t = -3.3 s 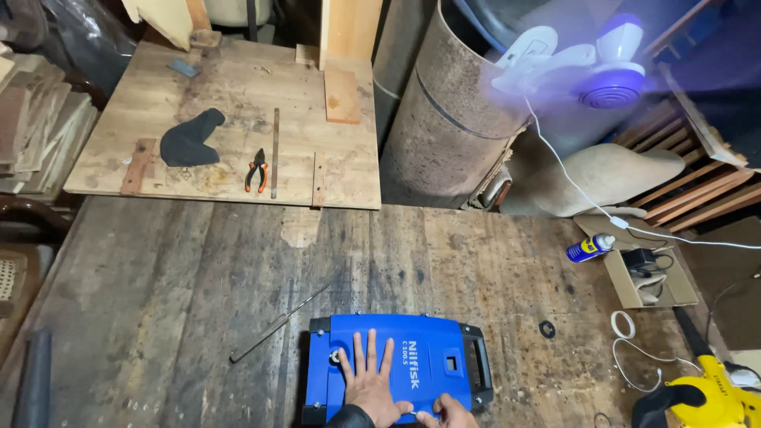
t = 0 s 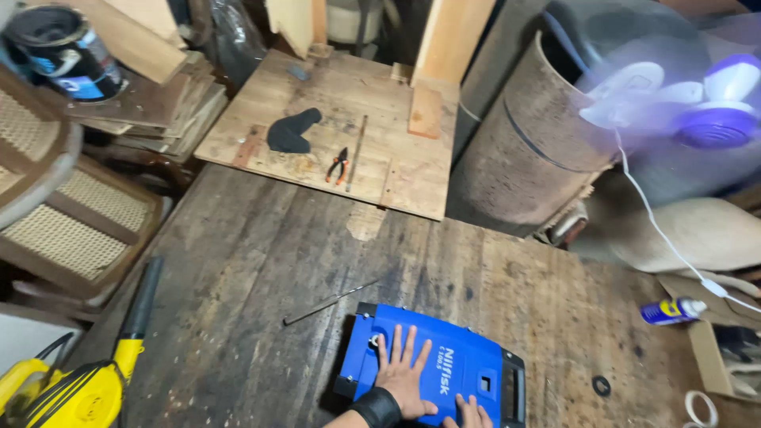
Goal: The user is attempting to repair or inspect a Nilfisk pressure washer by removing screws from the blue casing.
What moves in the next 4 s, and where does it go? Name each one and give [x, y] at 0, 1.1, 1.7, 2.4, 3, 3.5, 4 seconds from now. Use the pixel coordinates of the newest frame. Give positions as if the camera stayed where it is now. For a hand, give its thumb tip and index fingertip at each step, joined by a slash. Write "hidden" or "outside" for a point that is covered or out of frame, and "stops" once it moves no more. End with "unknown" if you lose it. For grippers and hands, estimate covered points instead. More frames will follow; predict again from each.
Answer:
blue Nilfisk pressure washer: [430, 372] [431, 377] [436, 381] [434, 384] [430, 382] [432, 381] [416, 364]
left hand: [437, 415]/[426, 339] [441, 424]/[423, 342] outside/[419, 344] outside/[419, 343] outside/[413, 340] outside/[417, 341] [431, 409]/[407, 337]
right hand: [445, 413]/[449, 413] outside outside [516, 424]/[509, 422] outside outside [475, 410]/[478, 403]

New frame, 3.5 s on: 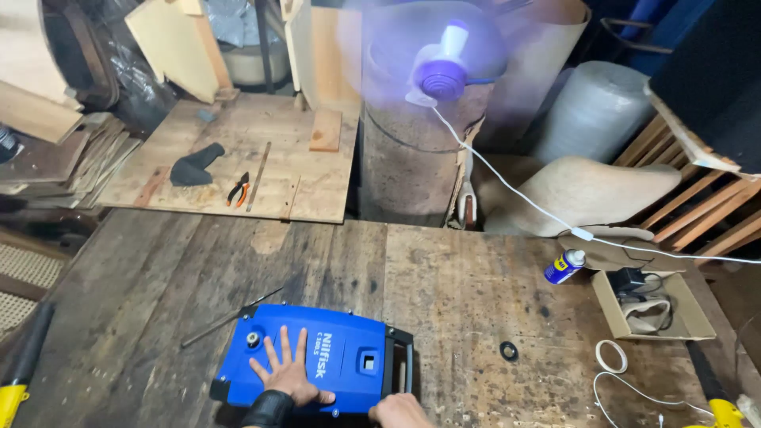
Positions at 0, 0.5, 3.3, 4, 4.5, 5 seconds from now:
left hand: [334, 402]/[299, 326] [329, 393]/[303, 329] [302, 362]/[304, 332] [305, 360]/[304, 329] [329, 408]/[300, 336] [335, 408]/[300, 331]
right hand: [378, 422]/[376, 417] [362, 382]/[368, 376] unknown

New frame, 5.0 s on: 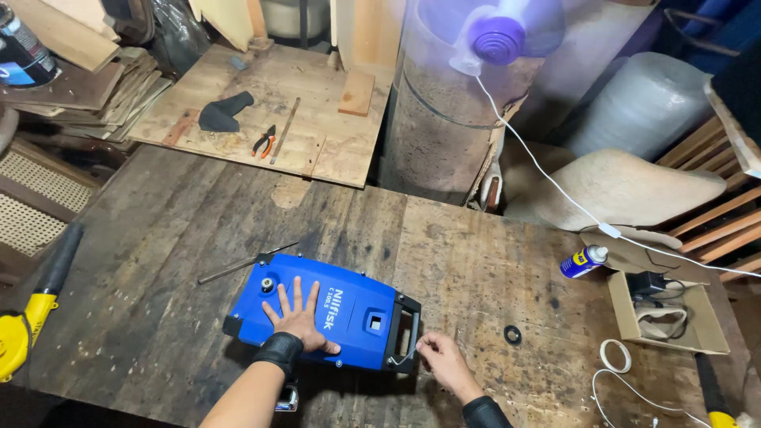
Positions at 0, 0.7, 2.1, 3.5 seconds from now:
right hand: [417, 344]/[419, 353] [412, 345]/[415, 355] [413, 348]/[419, 357] [373, 384]/[371, 383]

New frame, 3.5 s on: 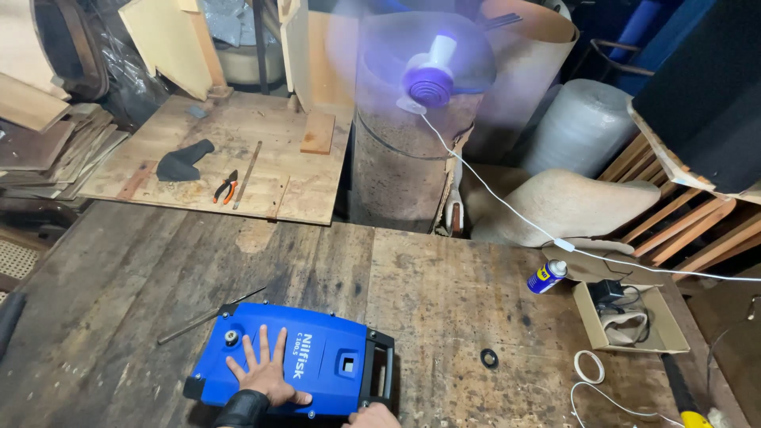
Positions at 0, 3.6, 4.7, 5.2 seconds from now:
left hand: [310, 407]/[280, 329] [292, 394]/[282, 335] [304, 403]/[281, 332] [282, 366]/[284, 332]
right hand: outside [332, 397]/[331, 393] unknown

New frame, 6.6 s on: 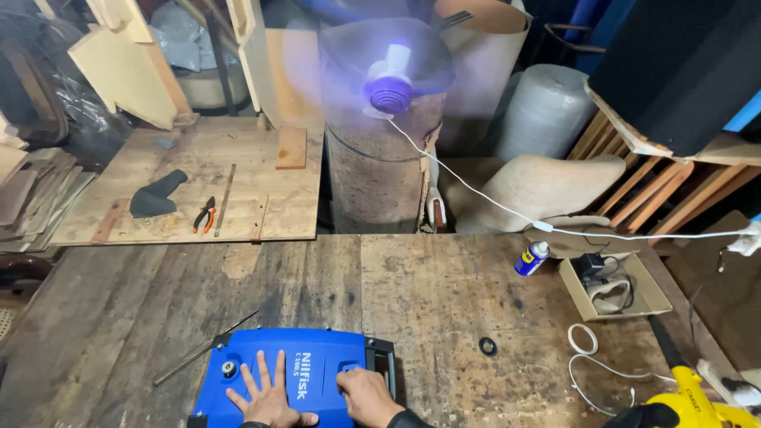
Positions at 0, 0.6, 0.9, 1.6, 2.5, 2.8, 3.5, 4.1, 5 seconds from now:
left hand: [316, 425]/[277, 353] [310, 421]/[273, 346] [297, 423]/[280, 338] [278, 408]/[297, 320] [295, 414]/[292, 321] stops
right hand: [346, 393]/[343, 390] [363, 387]/[373, 387] [389, 362]/[396, 363] [376, 395]/[384, 392] [377, 379]/[376, 378] [384, 388]/[387, 393] [389, 397]/[389, 401] [390, 391]/[388, 396] [393, 392]/[392, 396]

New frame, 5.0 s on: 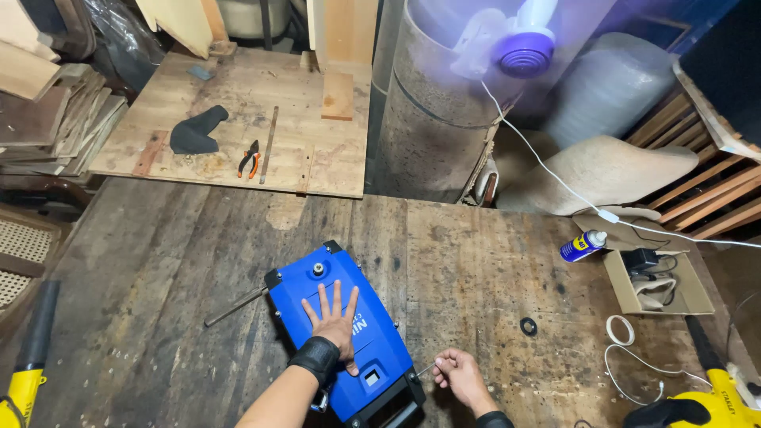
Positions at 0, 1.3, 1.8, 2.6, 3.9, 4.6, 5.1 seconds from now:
small silver hex key: [426, 370] [434, 371] [433, 374] [430, 380] [410, 381] [423, 381] [432, 380]
right hand: [437, 360]/[435, 363] [444, 366]/[447, 376] [446, 373]/[452, 378] [442, 376]/[450, 380] [402, 410]/[409, 403] [412, 340]/[416, 342] [446, 381]/[452, 377]

